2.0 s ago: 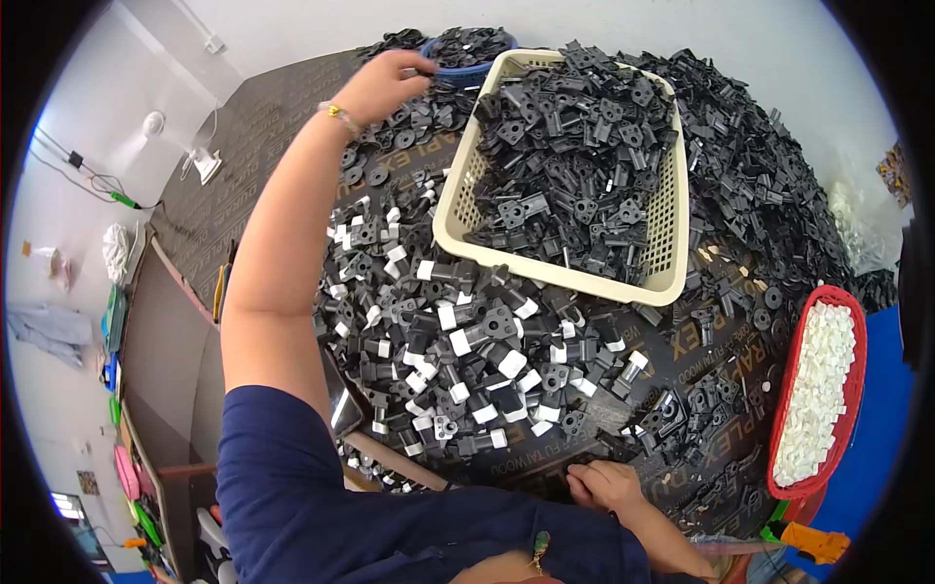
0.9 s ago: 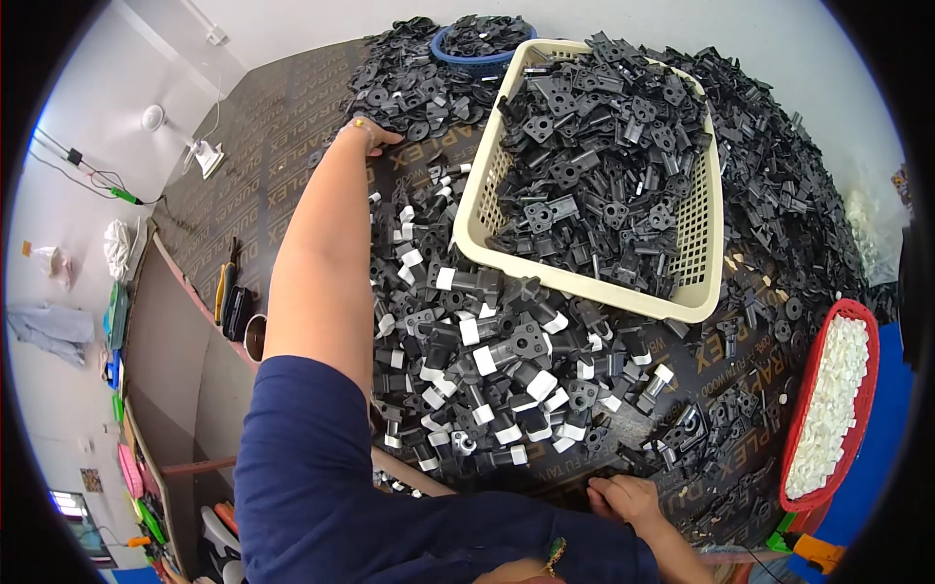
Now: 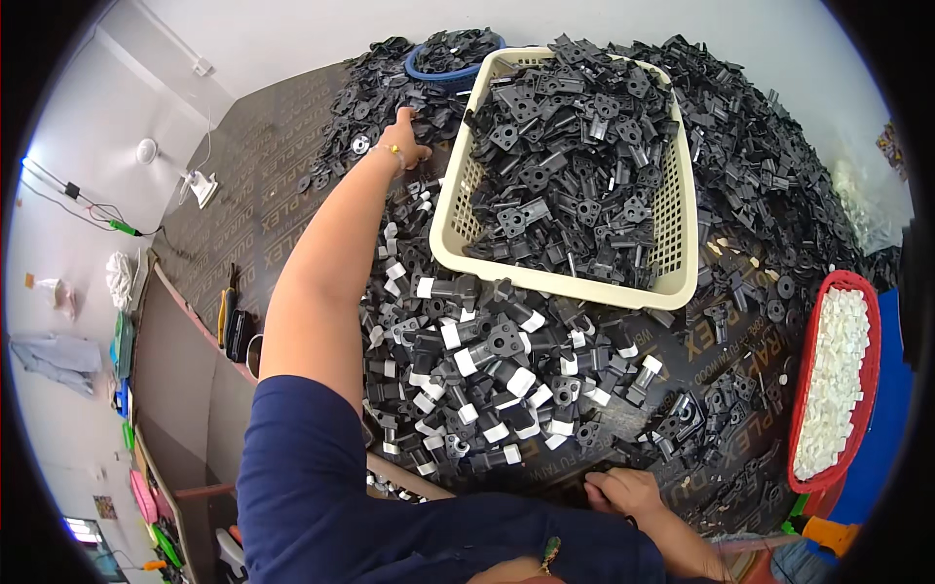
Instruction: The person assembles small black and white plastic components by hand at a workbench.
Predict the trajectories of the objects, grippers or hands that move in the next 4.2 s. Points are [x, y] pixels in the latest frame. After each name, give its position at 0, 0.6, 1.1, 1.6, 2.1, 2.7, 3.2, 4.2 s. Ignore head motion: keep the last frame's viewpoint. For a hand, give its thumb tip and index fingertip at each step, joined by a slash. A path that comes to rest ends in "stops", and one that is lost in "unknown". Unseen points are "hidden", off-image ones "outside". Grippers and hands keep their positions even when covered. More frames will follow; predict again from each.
pile of black and white assembled parts: [475, 350] [475, 350] [475, 350] [475, 350] [475, 350] [402, 331] [393, 315] [419, 318]
left hand: [426, 152]/[412, 118] [373, 136]/[364, 124] [305, 192]/[295, 139] [691, 485]/[711, 422] [524, 457]/[458, 421] [479, 424]/[396, 380] [475, 420]/[375, 374] [482, 464]/[485, 443]
right hand: [591, 485]/[591, 478] [589, 486]/[590, 481] [583, 480]/[587, 474] [758, 434]/[764, 421] [628, 442]/[656, 378] [488, 397]/[480, 310] [489, 402]/[487, 300] [564, 351]/[552, 294]

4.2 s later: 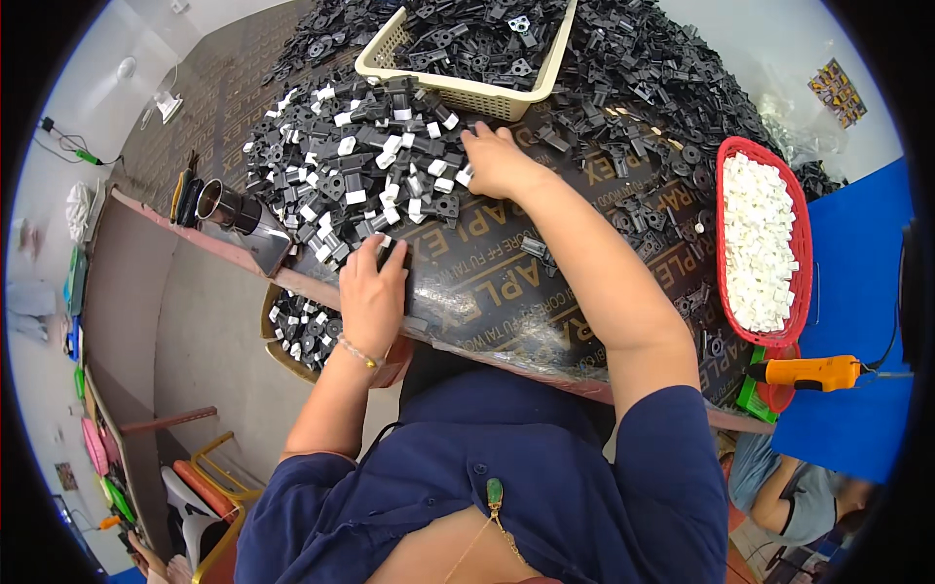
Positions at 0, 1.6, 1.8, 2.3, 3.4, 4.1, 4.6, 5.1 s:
black plastic bracket half: hidden [587, 188] [590, 198] [595, 207] [611, 221] [613, 220] [616, 225] [622, 215]
left hand: [400, 274]/[402, 246] [587, 168]/[602, 158] [592, 191]/[599, 175] [587, 189]/[589, 176] [609, 238]/[613, 223] [605, 238]/[607, 221] [610, 243]/[608, 228] [611, 239]/[613, 208]
right hand: [479, 184]/[469, 137] [643, 293]/[649, 275] [665, 206]/[664, 198] [625, 235]/[623, 193] [632, 219]/[630, 203] [631, 226]/[631, 208] [635, 228]/[633, 215] [730, 241]/[738, 226]

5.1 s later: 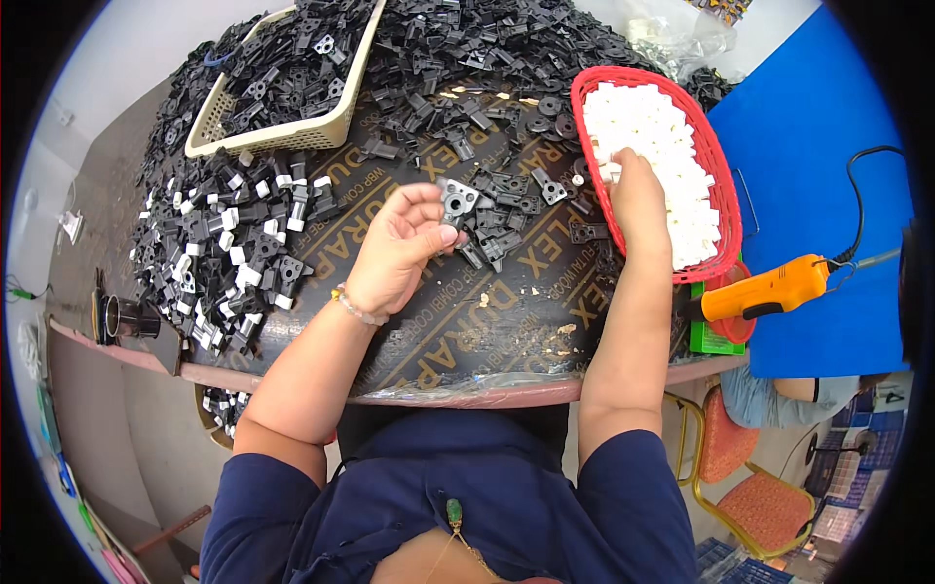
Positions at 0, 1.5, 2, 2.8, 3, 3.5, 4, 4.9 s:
black plastic bracket half: [456, 203] [424, 200] [444, 202] hidden hidden hidden hidden hidden
black plastic bracket half: [459, 199] [423, 195] [446, 198] hidden hidden hidden hidden hidden
white plastic cap: hidden [460, 202] [437, 235] hidden hidden hidden hidden hidden
black plastic bracket half: hidden hidden hidden [399, 177] [404, 186] [414, 199] [447, 208] [444, 226]
black plastic bracket half: hidden hidden hidden hidden hidden [538, 179] [468, 204] [453, 219]
left hand: [450, 234]/[445, 199] [414, 201]/[403, 173] [413, 198]/[417, 183] [382, 175]/[396, 169] [389, 178]/[399, 165] [399, 185]/[413, 174] [442, 216]/[444, 186] [432, 219]/[443, 205]
right hand: [616, 180]/[621, 160] [458, 209]/[455, 187] [411, 250]/[424, 177] [418, 169]/[415, 155] [477, 194]/[468, 175] [528, 231]/[524, 195] [483, 216]/[470, 187] [459, 240]/[461, 196]

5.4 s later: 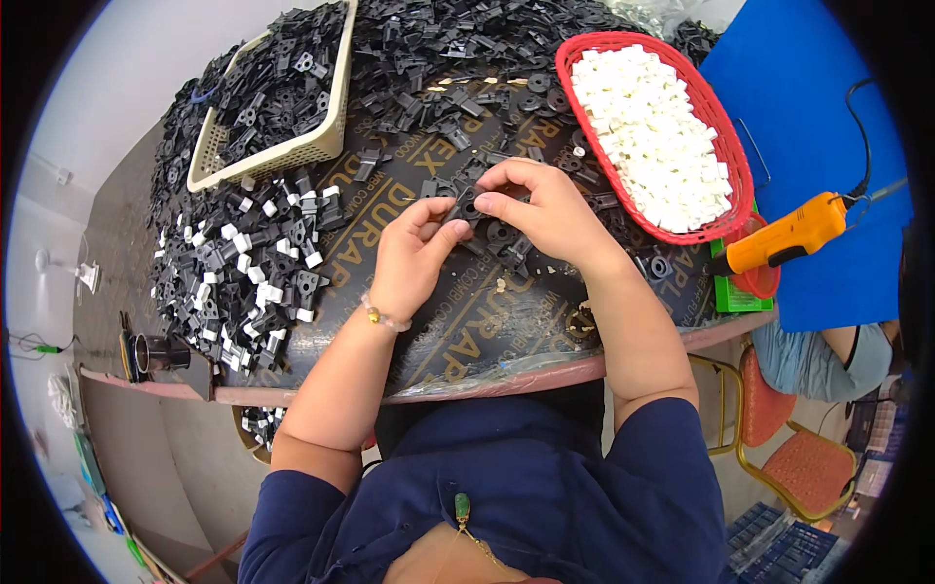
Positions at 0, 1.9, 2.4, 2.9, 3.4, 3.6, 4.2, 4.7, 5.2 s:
black plastic bracket half: [462, 209] [457, 218] [334, 217] hidden hidden hidden hidden hidden hidden
black plastic bracket half: [469, 203] [460, 213] [335, 210] hidden hidden hidden hidden hidden hidden
white plastic cap: hidden [477, 252] [341, 249] hidden hidden hidden hidden hidden hidden
black plastic bracket half: hidden hidden hidden hidden [431, 202] [430, 199] [442, 194] [453, 211] [459, 204]
left hand: [463, 226]/[463, 202] [459, 242]/[436, 164] [385, 194]/[418, 168] [366, 191]/[374, 187] [425, 194]/[416, 163] [429, 200]/[422, 169] [435, 203]/[439, 176] [435, 208]/[447, 190] [461, 224]/[464, 201]
right hand: [483, 204]/[481, 188] [466, 271]/[448, 172] [334, 278]/[319, 193] [385, 173]/[378, 149] [513, 182]/[506, 159] [555, 206]/[553, 187] [476, 226]/[462, 204] [466, 221]/[462, 178] [475, 208]/[476, 184]

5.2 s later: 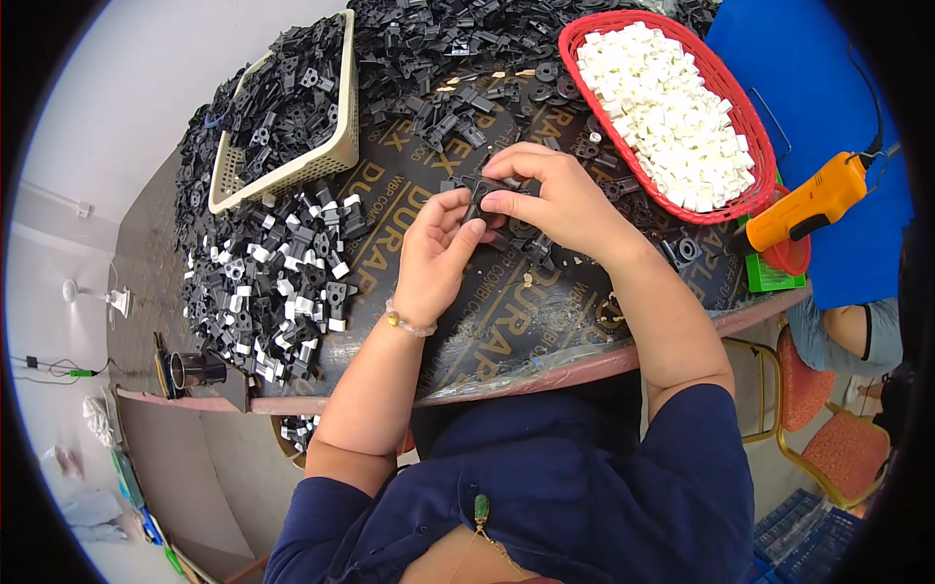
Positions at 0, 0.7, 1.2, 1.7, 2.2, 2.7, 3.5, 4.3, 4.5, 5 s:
black plastic bracket half: [476, 203] [455, 191] [442, 200] [434, 201] [441, 176] hidden hidden hidden hidden hidden
black plastic bracket half: [484, 197] [457, 187] [441, 196] [431, 197] [443, 171] hidden hidden hidden hidden hidden
white plastic cap: hidden hidden [620, 130] [475, 202] [453, 211] hidden hidden hidden hidden hidden
black plastic bracket half: hidden hidden hidden hidden hidden hidden [487, 220] [467, 210] [470, 211] [488, 208]
black plastic bracket half: hidden hidden hidden hidden hidden hidden [507, 168] [475, 194] [474, 197] [495, 201]
left hand: [480, 223]/[481, 198] [461, 215]/[448, 190] [454, 208]/[428, 179] [456, 207]/[421, 177] [408, 190]/[448, 185] [389, 194]/[399, 177] [475, 233]/[474, 209] [452, 205]/[455, 180] [456, 208]/[461, 186] [483, 227]/[479, 205]
right hand: [491, 205]/[490, 181] [656, 133]/[671, 130] [595, 130]/[585, 110] [470, 214]/[471, 197] [437, 239]/[424, 161] [294, 243]/[300, 194] [527, 172]/[529, 160] [495, 206]/[478, 165] [493, 210]/[475, 173] [501, 202]/[495, 187]

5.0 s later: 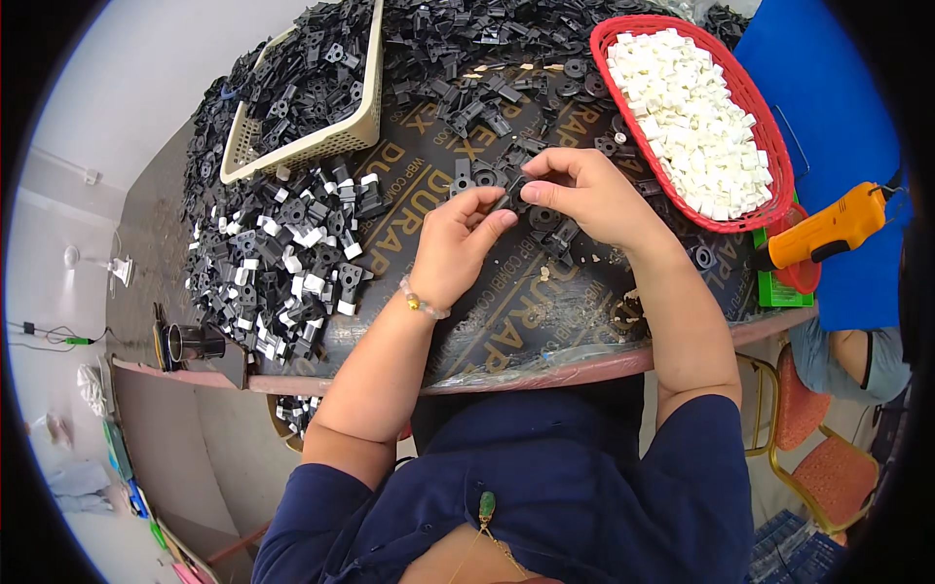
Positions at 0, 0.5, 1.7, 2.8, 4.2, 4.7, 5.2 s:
black plastic bracket half: [511, 197] [481, 174] [468, 194] hidden hidden hidden hidden
black plastic bracket half: [519, 191] [482, 170] [466, 190] hidden hidden hidden hidden
white plastic cap: hidden [590, 224] [508, 188] hidden hidden hidden hidden
black plastic bracket half: hidden hidden hidden hidden [506, 219] [484, 190] [481, 188]
black plastic bracket half: hidden hidden hidden hidden [538, 139] [505, 172] [499, 176]
left hand: [504, 216]/[501, 193] [474, 198]/[473, 178] [487, 201]/[456, 169] [395, 174]/[431, 154] [500, 232]/[512, 206] [475, 187]/[476, 182] [467, 185]/[467, 175]
right hand: [526, 192]/[520, 177] [591, 208]/[601, 190] [508, 193]/[501, 179] [287, 183]/[290, 107] [547, 150]/[545, 136] [519, 187]/[512, 156] [521, 185]/[505, 140]

